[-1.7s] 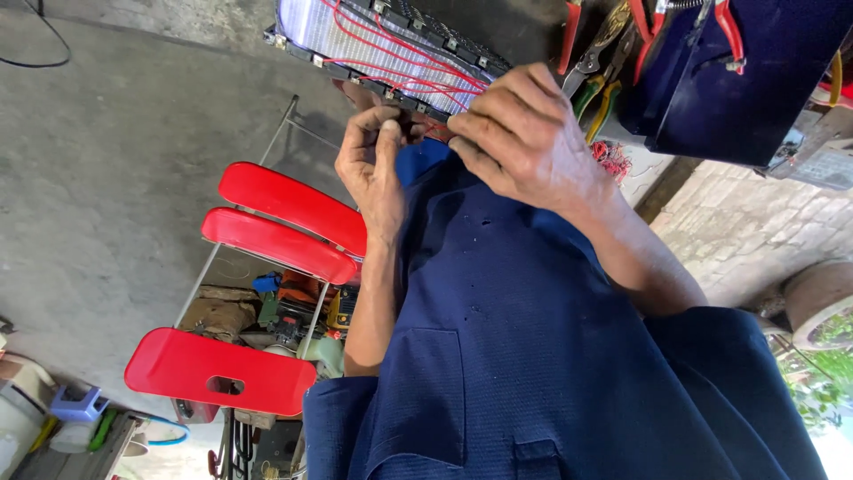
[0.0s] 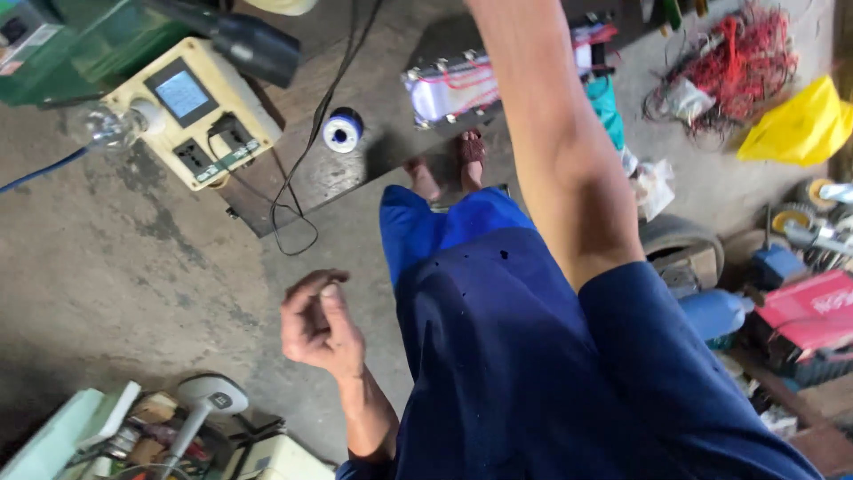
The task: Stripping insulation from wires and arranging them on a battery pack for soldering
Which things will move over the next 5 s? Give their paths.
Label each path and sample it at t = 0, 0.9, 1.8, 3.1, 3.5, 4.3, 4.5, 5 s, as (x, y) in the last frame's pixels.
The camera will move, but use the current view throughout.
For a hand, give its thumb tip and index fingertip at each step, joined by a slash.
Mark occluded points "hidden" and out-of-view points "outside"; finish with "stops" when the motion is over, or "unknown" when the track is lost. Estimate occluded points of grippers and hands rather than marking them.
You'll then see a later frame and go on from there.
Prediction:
blue-handled soldering iron: hidden (553, 229) (583, 190) (586, 173) stops
blue and white solder spool: (343, 131) (369, 170) (547, 243) (529, 173) (532, 172) (531, 169) (533, 168) (541, 166)
left hand: (329, 282)/(329, 277) (362, 155)/(357, 138) (532, 238)/(527, 231) (512, 148)/(513, 161) (514, 145)/(514, 159) (514, 144)/(514, 156) (516, 142)/(515, 154) (526, 141)/(527, 155)

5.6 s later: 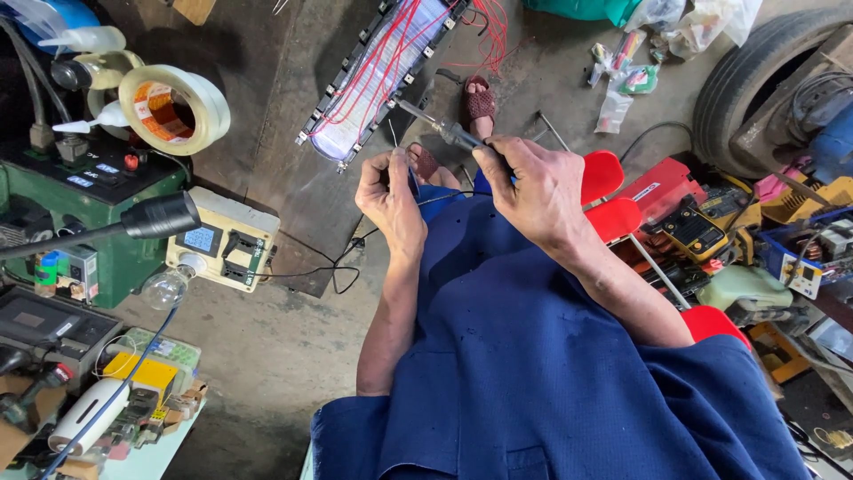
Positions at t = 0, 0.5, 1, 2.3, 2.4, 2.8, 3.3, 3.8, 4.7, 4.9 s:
battery pack with red wires: (380, 75) (380, 75) (380, 75) (380, 75) (380, 75) (380, 75) (380, 65) (385, 55) stops
blue and white solder spool: (399, 179) (403, 183) (405, 184) (403, 183) (405, 183) (404, 196) (369, 152) (372, 145) stops
left hand: (394, 150)/(404, 162) (402, 152)/(409, 161) (405, 155)/(411, 164) (404, 151)/(409, 160) (405, 153)/(410, 163) (407, 167)/(413, 179) (374, 126)/(377, 133) stops
right hand: (482, 151)/(489, 147) (484, 153)/(492, 150) (478, 153)/(489, 148) (495, 150)/(503, 143) (498, 149)/(507, 142) (491, 152)/(499, 144) (483, 148)/(496, 135) (477, 140)/(493, 133) stops

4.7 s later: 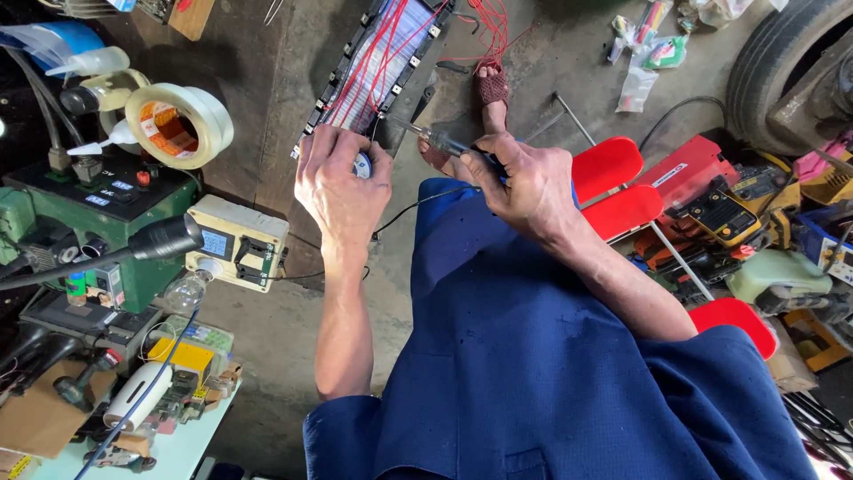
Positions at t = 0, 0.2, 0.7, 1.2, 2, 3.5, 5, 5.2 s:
blue-handled soldering iron: (453, 147) (453, 147) (462, 148) (437, 189) (131, 78) outside stops
blue and white solder spool: (361, 164) (361, 164) (354, 199) (377, 251) (334, 313) (505, 62) hidden outside
left hand: (367, 145)/(368, 156) (367, 144)/(368, 155) (366, 177)/(368, 185) (392, 238)/(391, 244) (339, 307)/(338, 314) outside/(531, 22) unknown
right hand: (468, 155)/(483, 148) (467, 153)/(482, 146) (487, 160)/(498, 151) (463, 215)/(445, 210) (105, 64)/(105, 81) unknown

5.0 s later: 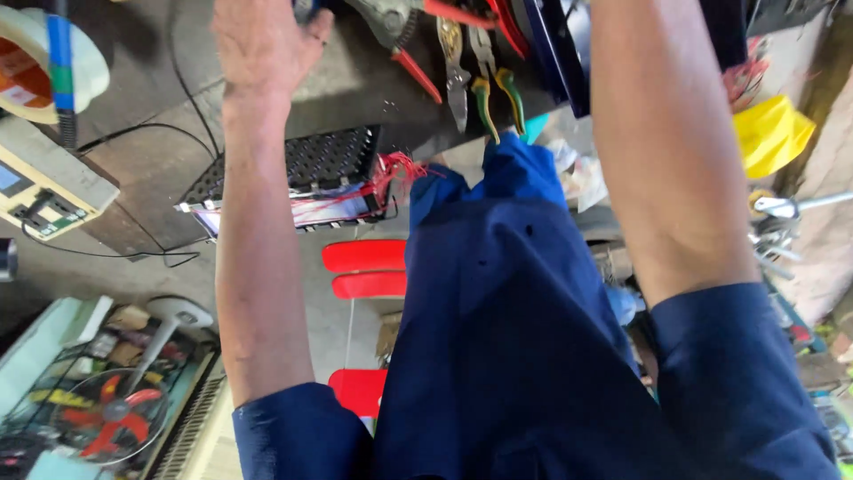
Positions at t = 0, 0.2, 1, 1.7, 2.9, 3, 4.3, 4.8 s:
single red wire: hidden hidden hidden hidden (458, 325) (461, 320) (267, 281) (275, 251)

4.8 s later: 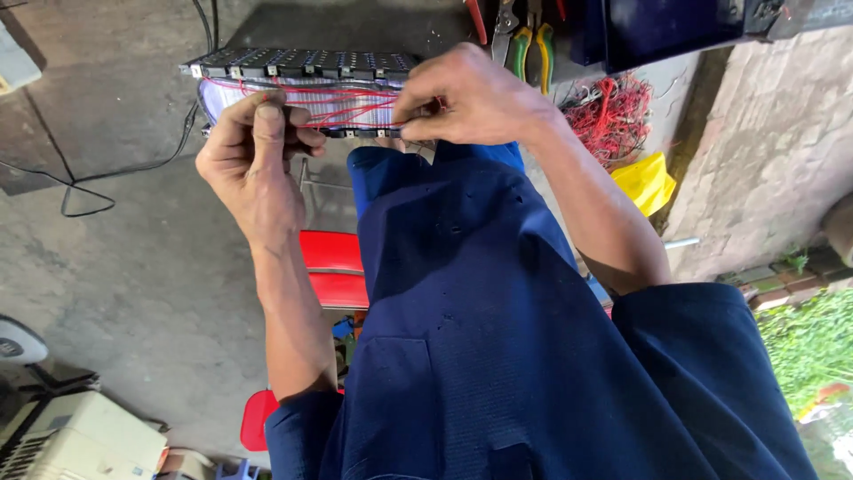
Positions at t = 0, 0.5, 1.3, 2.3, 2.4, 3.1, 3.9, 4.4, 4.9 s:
single red wire: (349, 116) (366, 106) (363, 111) (411, 154) (416, 159) (375, 101) (358, 101) (361, 88) (380, 92)
left hand: (268, 107)/(280, 100) (273, 94)/(277, 103) (283, 113)/(278, 113) (361, 158)/(359, 155) (371, 163)/(370, 158) (277, 105)/(275, 107) (281, 78)/(283, 65) (333, 82)/(291, 55) (322, 85)/(302, 30)
right hand: (404, 134)/(400, 125) (443, 97)/(450, 95) (431, 110)/(433, 107) (466, 138)/(466, 134) (465, 139)/(465, 136) (450, 117)/(443, 118) (435, 110)/(419, 103) (439, 108)/(421, 103) (432, 107)/(437, 101)

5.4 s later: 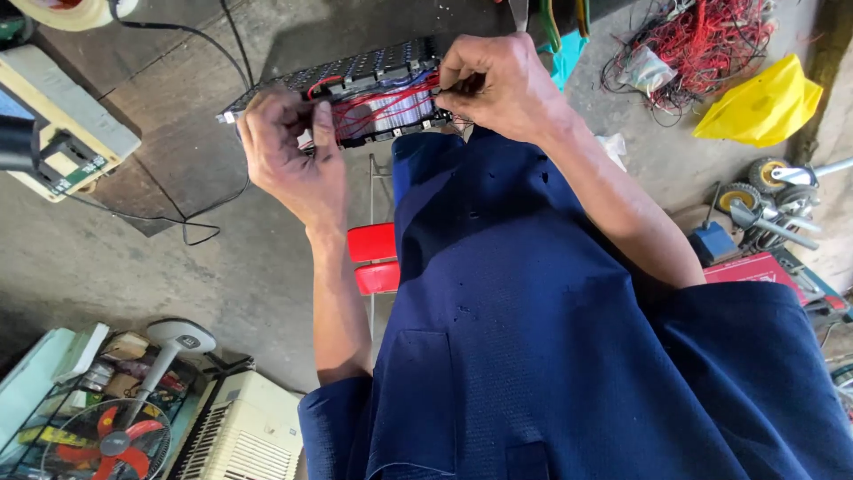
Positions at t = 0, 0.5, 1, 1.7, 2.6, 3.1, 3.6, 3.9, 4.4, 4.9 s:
battery pack with red wires: (346, 99) (364, 99) (375, 97) (371, 103) (338, 102) stops
single red wire: (380, 96) (386, 95) (382, 91) (389, 92) (405, 105) (495, 126) (489, 61) outside (542, 7) (543, 32)
red-handled scissors: hidden hidden hidden hidden hidden outside outside outside (563, 68) (555, 56)
left hand: (318, 97)/(302, 97) (324, 98)/(324, 90) (336, 94)/(324, 85) (333, 100)/(329, 88) (355, 134)/(347, 133) (466, 119)/(466, 113) (485, 71)/(480, 63) (501, 24)/(477, 20) (523, 27)/(499, 1) (533, 47)/(514, 18)
right hand: (437, 98)/(451, 89) (439, 93)/(458, 87) (421, 92)/(448, 69) (443, 94)/(453, 75) (462, 90)/(472, 70) outside unknown

